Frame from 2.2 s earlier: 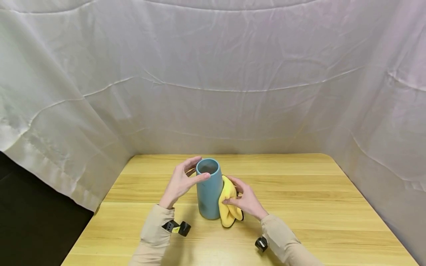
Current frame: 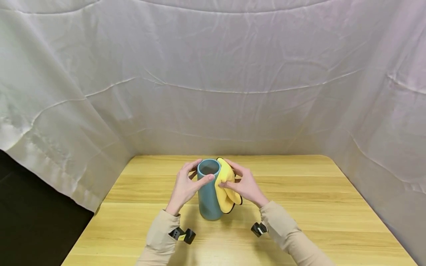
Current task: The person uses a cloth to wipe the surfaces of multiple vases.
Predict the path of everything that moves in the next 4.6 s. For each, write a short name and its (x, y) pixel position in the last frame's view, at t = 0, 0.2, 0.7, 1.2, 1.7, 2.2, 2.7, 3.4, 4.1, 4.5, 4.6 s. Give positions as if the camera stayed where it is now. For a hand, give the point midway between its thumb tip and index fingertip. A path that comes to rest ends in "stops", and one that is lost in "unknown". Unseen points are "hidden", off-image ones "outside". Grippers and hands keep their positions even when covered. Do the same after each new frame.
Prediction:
yellow cloth with black trim: (227, 186) (227, 186) (228, 192) (230, 202) (230, 202) (229, 196) (226, 186) (227, 193) (229, 203) stops
right hand: (222, 172) (221, 171) (222, 178) (224, 189) (224, 188) (223, 181) (221, 171) (221, 179) (223, 189) stops

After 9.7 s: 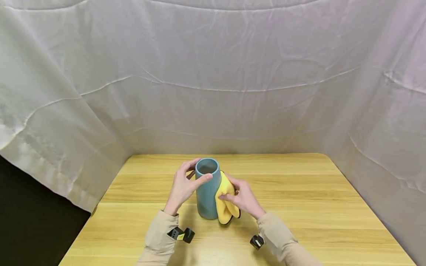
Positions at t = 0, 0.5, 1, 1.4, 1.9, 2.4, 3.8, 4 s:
yellow cloth with black trim: (226, 199) (227, 203) (226, 199) (224, 191) (224, 186) (225, 194) (227, 202) (225, 199)
right hand: (221, 185) (221, 189) (222, 185) (220, 176) (219, 172) (220, 180) (222, 188) (222, 184)

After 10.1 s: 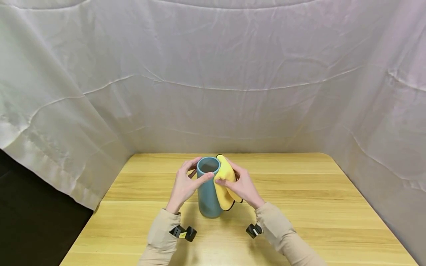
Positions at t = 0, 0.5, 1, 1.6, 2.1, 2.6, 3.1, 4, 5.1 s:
yellow cloth with black trim: (226, 183) (227, 189) (229, 200) (229, 200) (226, 190) (226, 184) (228, 193) stops
right hand: (220, 168) (219, 175) (222, 187) (223, 186) (220, 175) (220, 171) (221, 181) stops

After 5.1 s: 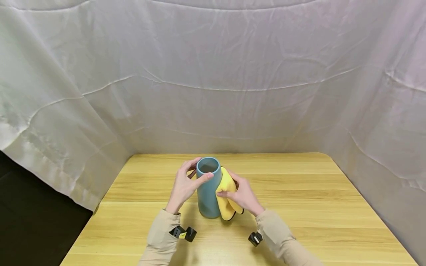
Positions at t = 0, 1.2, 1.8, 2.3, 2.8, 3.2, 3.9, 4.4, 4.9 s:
right hand: (220, 180) (220, 175) (218, 172) (221, 185) (222, 185) (219, 172) (219, 177) (221, 187) (221, 186)

